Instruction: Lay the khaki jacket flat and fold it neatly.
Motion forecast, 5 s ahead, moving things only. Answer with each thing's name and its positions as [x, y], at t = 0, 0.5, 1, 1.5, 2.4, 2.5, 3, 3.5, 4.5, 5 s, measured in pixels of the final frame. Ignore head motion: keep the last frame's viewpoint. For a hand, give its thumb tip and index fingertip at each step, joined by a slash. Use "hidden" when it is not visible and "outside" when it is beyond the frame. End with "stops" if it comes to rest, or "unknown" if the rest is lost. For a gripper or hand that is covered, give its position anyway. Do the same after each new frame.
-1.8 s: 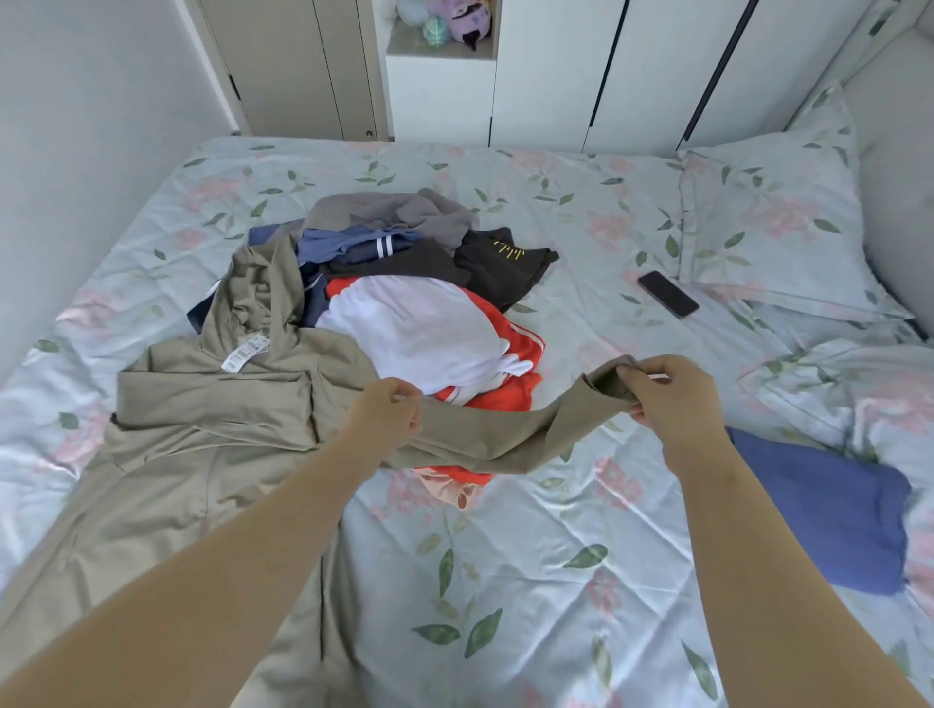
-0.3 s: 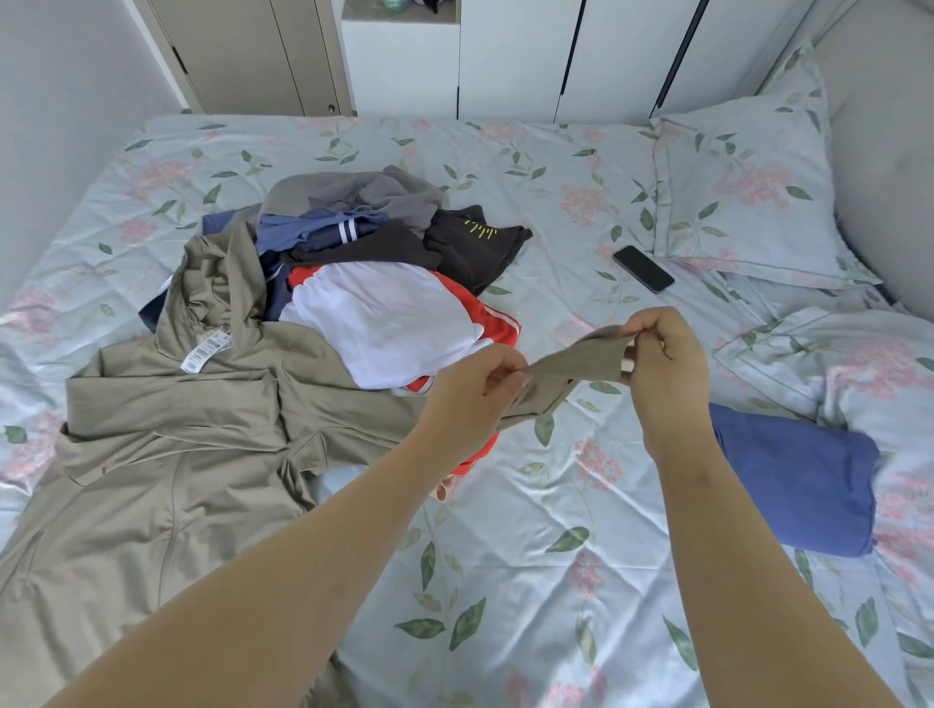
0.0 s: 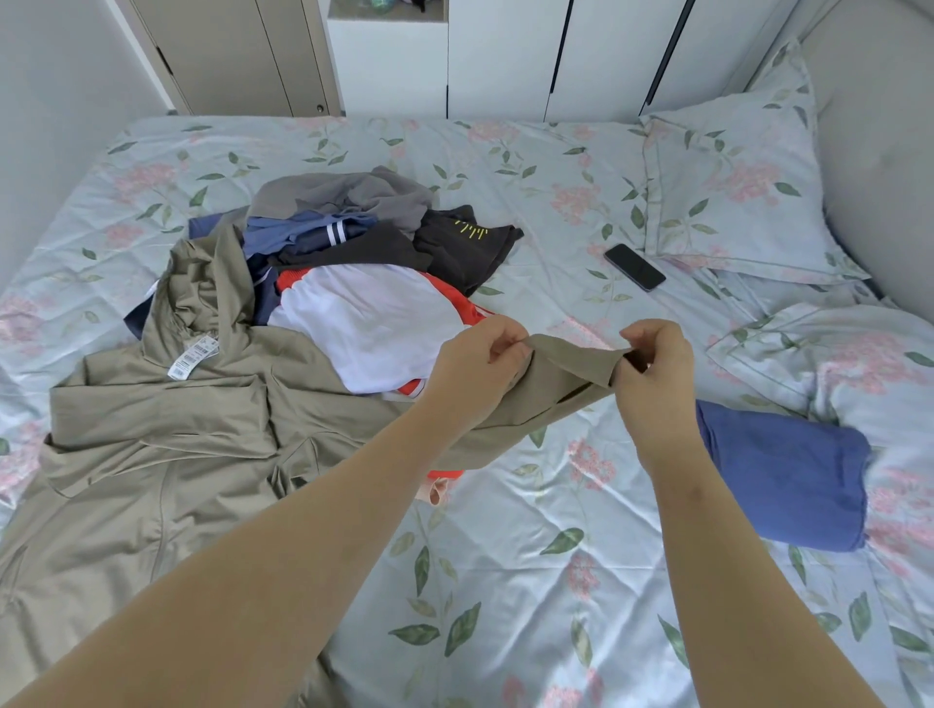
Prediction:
khaki hooded jacket: [168, 496] [177, 486] [179, 489] [189, 489] [86, 508] [59, 509] [97, 506] [168, 494] [170, 470] [173, 477]
left hand: [520, 345]/[529, 348] [516, 360]/[529, 363] [474, 397]/[482, 392] [485, 435]/[489, 398] [130, 361]/[126, 348] [62, 360]/[55, 347] outside [266, 436]/[263, 413] [239, 391]/[239, 387] [163, 432]/[171, 405]
right hand: [611, 365]/[616, 336] [550, 374]/[557, 381] [703, 316]/[706, 342] [653, 347]/[650, 365] [271, 379]/[263, 379] [253, 407]/[243, 404] [226, 471]/[225, 460] [298, 445]/[307, 428] [305, 449]/[311, 428] [248, 419]/[265, 394]

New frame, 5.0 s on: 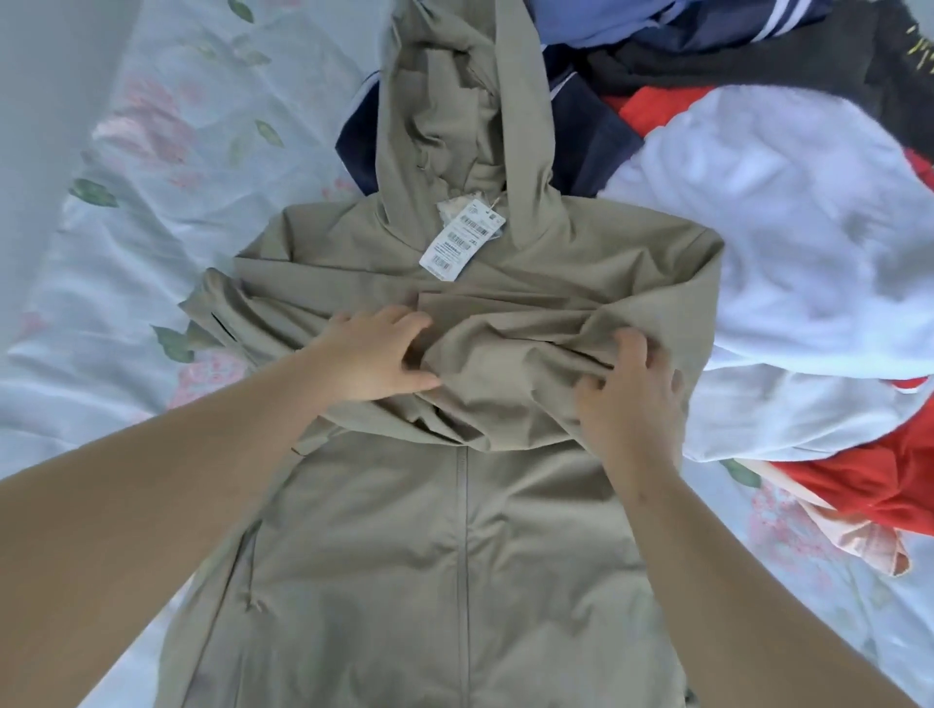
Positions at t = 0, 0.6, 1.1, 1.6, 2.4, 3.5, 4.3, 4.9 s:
khaki hooded jacket: [464, 453] [451, 442] [427, 428] [437, 439] [440, 447] [423, 433] [458, 447] [471, 406]
left hand: [440, 372]/[430, 319] [193, 340]/[176, 348] [120, 299]/[117, 271] [111, 375]/[118, 355] [137, 434]/[120, 417] [284, 244]/[253, 205] [315, 350]/[279, 303] [398, 267]/[376, 228]
right hand: [597, 380]/[615, 335] [469, 378]/[480, 342] [439, 341]/[444, 325] [439, 356]/[448, 335] [431, 384]/[427, 376] [481, 365]/[493, 332] [513, 365]/[521, 329] [493, 165]/[487, 151]

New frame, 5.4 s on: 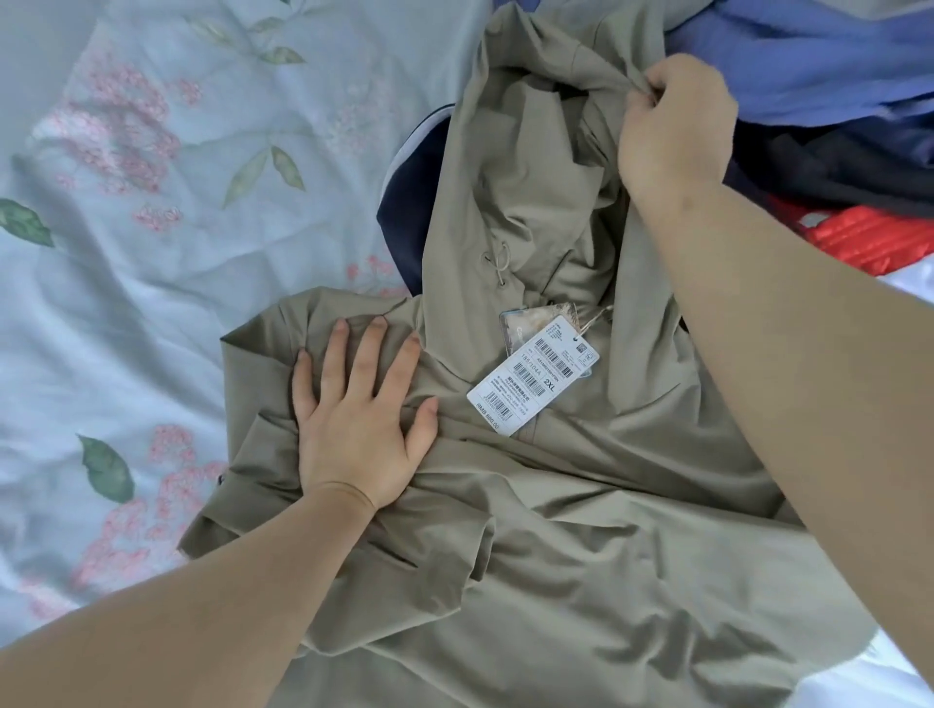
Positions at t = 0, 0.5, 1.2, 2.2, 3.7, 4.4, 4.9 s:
khaki hooded jacket: [533, 562] outside outside outside outside outside outside
left hand: [425, 395]/[404, 343] [325, 377]/[360, 381] outside [396, 582]/[398, 565] outside outside outside
right hand: [653, 90]/[632, 101] [623, 580]/[603, 575] outside [622, 625]/[635, 609] outside outside outside

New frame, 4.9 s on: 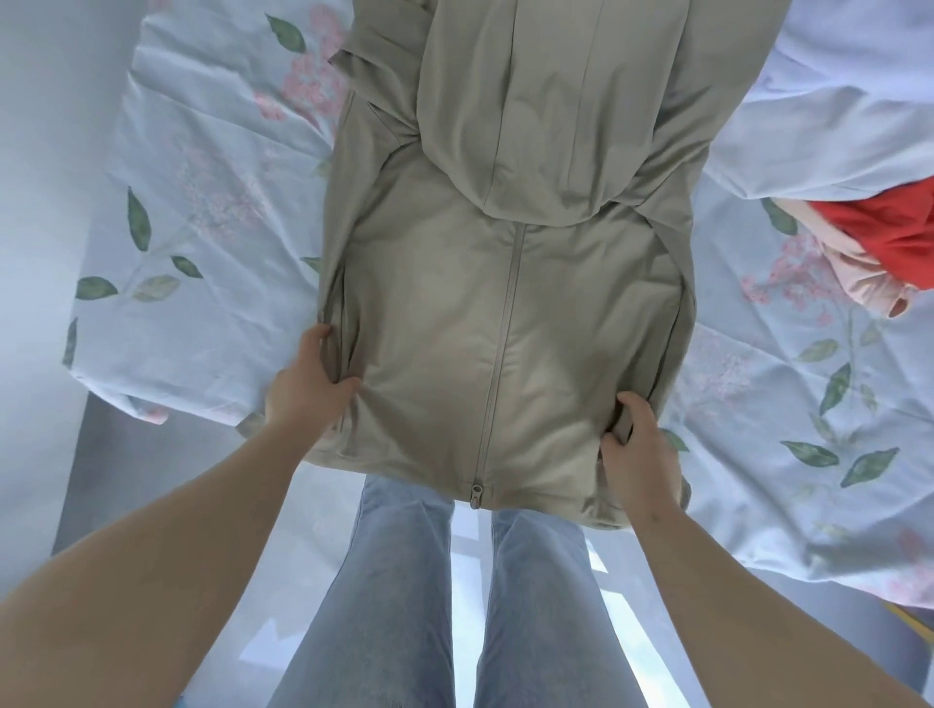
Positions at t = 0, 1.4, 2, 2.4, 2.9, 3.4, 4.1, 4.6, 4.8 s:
khaki hooded jacket: [518, 226] [558, 66] [521, 215] [517, 300] [517, 294] [505, 303] stops
left hand: [352, 379]/[323, 326] [460, 210]/[481, 136] [414, 289]/[452, 298] [449, 310]/[444, 280] [328, 275]/[310, 290] [309, 388]/[281, 368] [348, 385]/[343, 399] [406, 404]/[410, 415] [414, 411]/[404, 409]
right hand: [613, 434]/[616, 390] [595, 230]/[598, 159] [607, 326]/[571, 322] [604, 327]/[614, 310] [721, 334]/[716, 350] [651, 416]/[659, 433] [649, 453]/[648, 451] [642, 454]/[639, 459] [674, 477]/[677, 479]

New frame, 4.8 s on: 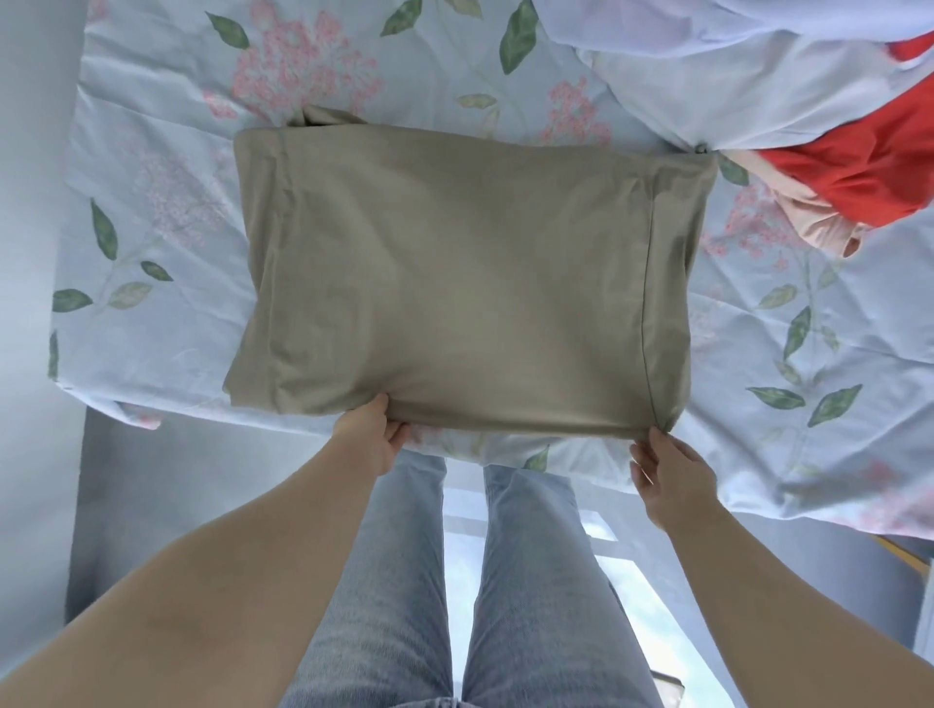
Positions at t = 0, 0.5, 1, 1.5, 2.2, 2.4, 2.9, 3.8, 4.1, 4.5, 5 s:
khaki hooded jacket: [464, 280] [465, 281] [469, 285] [477, 292] [480, 263] [527, 185] [532, 115] [512, 295] [510, 311] [514, 303] [508, 317]
left hand: [391, 391]/[383, 392] [395, 395]/[398, 404] [428, 236]/[421, 200] [481, 238]/[491, 163] [482, 166]/[486, 155] [471, 47]/[478, 31] [414, 182]/[409, 173] [496, 293]/[483, 244] [496, 324]/[483, 279] [424, 286]/[392, 254] [436, 287]/[403, 242]
right hand: [645, 432]/[647, 433] [661, 441]/[657, 435] [491, 372]/[493, 391] [480, 377]/[487, 383] [591, 329]/[579, 310] [732, 190]/[707, 164] [706, 186]/[692, 167] [555, 299]/[576, 248] [526, 309]/[539, 273] [579, 313]/[603, 268] [591, 323]/[633, 287]

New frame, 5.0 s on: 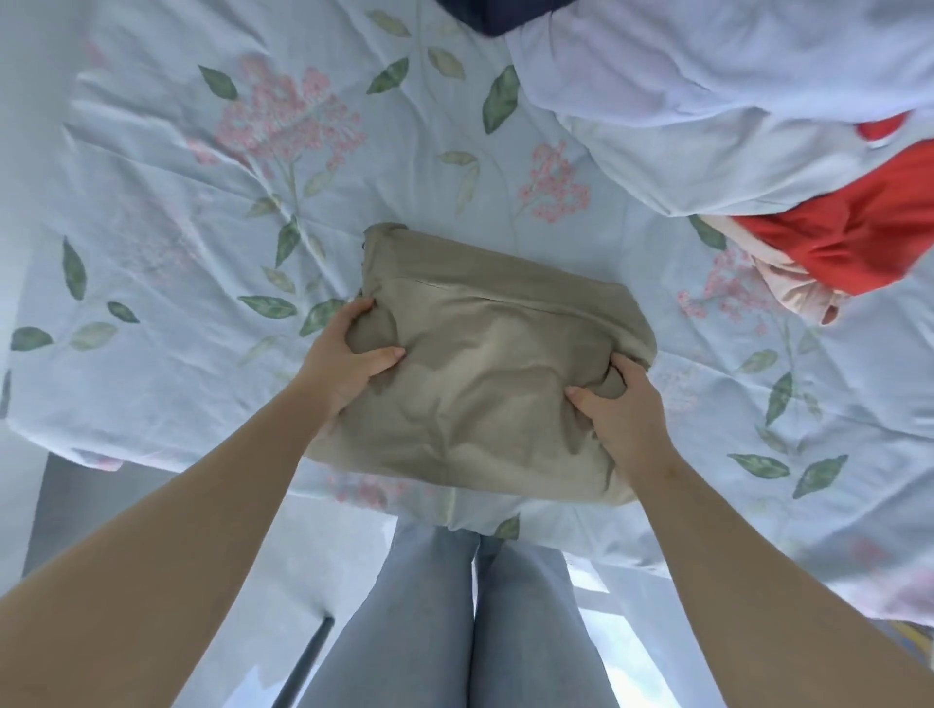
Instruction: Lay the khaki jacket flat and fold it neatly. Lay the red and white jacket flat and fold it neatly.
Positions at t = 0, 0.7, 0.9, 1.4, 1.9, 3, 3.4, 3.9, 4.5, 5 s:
khaki hooded jacket: [482, 372] [826, 574] outside outside outside outside stops
white garment: [722, 56] [722, 56] [722, 56] [722, 56] [722, 56] [722, 56] [722, 56] [722, 56] [725, 22] [880, 62]
left hand: [406, 342]/[376, 294] [876, 503]/[927, 395] outside outside outside outside outside outside [807, 117]/[784, 76] outside
right hand: [565, 383]/[610, 347] outside outside outside outside outside outside outside [898, 70]/[884, 35] outside

